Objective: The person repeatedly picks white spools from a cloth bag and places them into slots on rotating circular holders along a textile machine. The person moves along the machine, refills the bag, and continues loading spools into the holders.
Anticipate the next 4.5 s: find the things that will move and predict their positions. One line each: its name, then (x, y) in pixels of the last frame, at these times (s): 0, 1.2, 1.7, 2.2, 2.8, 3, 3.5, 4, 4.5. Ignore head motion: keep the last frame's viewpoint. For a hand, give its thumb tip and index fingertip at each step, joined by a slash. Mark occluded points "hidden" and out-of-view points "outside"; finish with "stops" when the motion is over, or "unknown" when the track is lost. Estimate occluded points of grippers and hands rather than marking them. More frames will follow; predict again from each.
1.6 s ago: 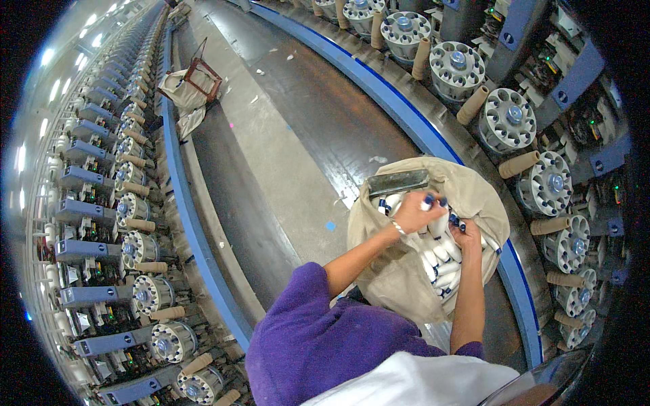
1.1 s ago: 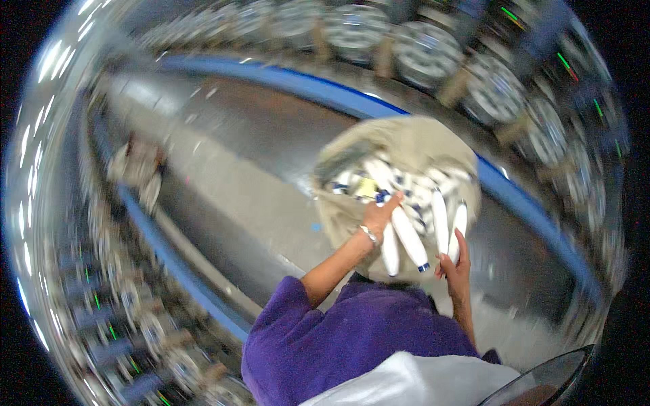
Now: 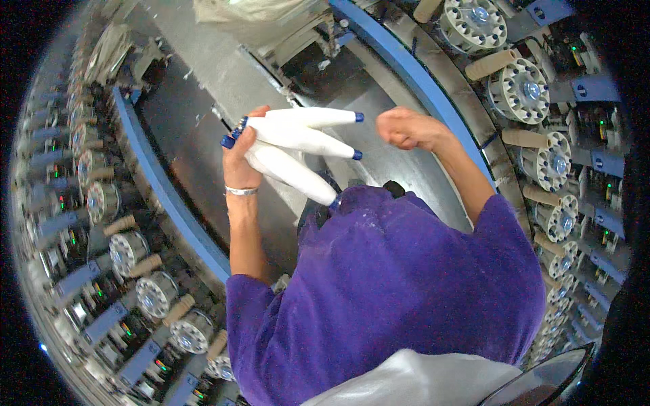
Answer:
bunch of blue-tipped white spools: (292, 154) outside outside outside outside outside hidden hidden hidden
blue-tipped white spool: (310, 118) outside outside hidden hidden hidden hidden hidden hidden
left hand: (249, 130)/(262, 112) outside outside outside outside outside outside outside outside
right hand: (381, 124)/(382, 135) outside outside outside outside outside outside outside outside

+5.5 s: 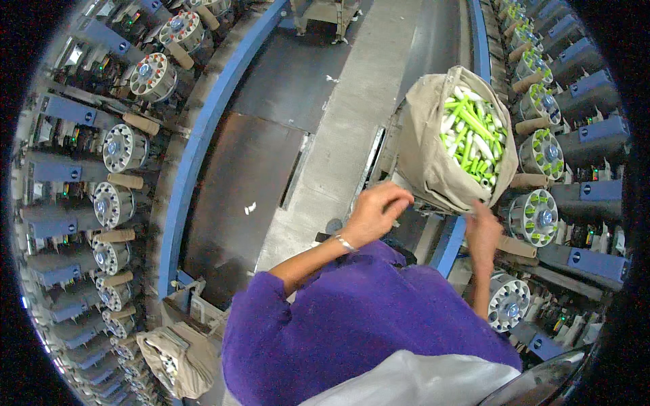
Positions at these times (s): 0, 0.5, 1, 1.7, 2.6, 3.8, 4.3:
cloth bag cart of orange-tipped spools: (327, 12) (327, 12) (327, 12) (327, 12) outside outside outside
left hand: (406, 202)/(408, 200) outside unknown
right hand: (469, 217)/(476, 203) (342, 154)/(338, 145) (319, 45)/(318, 42) outside outside outside outside

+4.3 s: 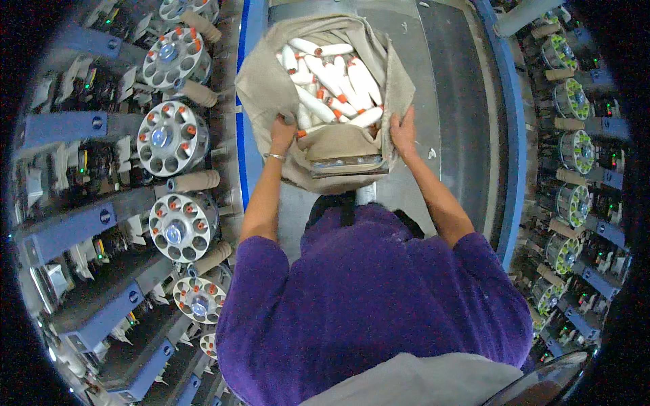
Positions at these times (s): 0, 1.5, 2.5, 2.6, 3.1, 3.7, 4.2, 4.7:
cloth bag cart of orange-tipped spools: (325, 101) (342, 5) stops
left hand: (294, 121)/(288, 117) outside unknown
right hand: (394, 116)/(410, 103) outside outside outside outside unknown

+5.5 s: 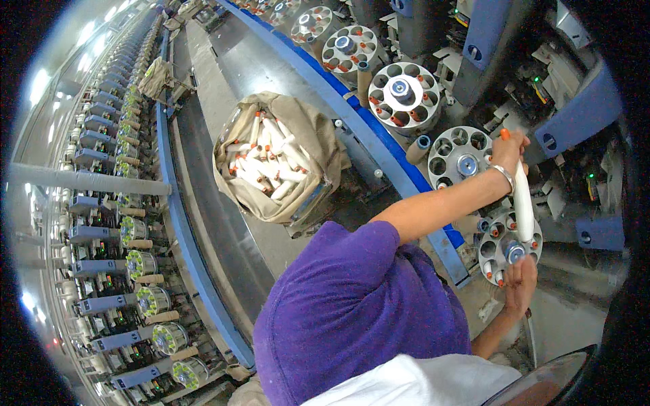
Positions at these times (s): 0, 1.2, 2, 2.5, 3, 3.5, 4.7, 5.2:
bunch of orange-tipped white spools: (521, 196) (501, 203) hidden hidden hidden hidden hidden hidden
bunch of orange-tipped white spools: hidden hidden hidden hidden (262, 174) (266, 172) (399, 180) (429, 160)
orange-tipped white spool: hidden hidden hidden hidden (309, 152) (305, 163) (433, 177) (461, 147)
left hand: (520, 133)/(522, 144) (497, 132)/(504, 147) (556, 223)/(556, 226) (279, 178)/(281, 173) (271, 160)/(257, 168) (275, 165)/(256, 166) (406, 131)/(414, 144) (430, 126)/(436, 135)
right hand: (523, 261)/(521, 255) (491, 240)/(476, 221) (534, 260)/(529, 255) (523, 202)/(534, 191) (292, 148)/(303, 145) (301, 171)/(298, 162) (497, 217)/(491, 219) (448, 180)/(447, 172)

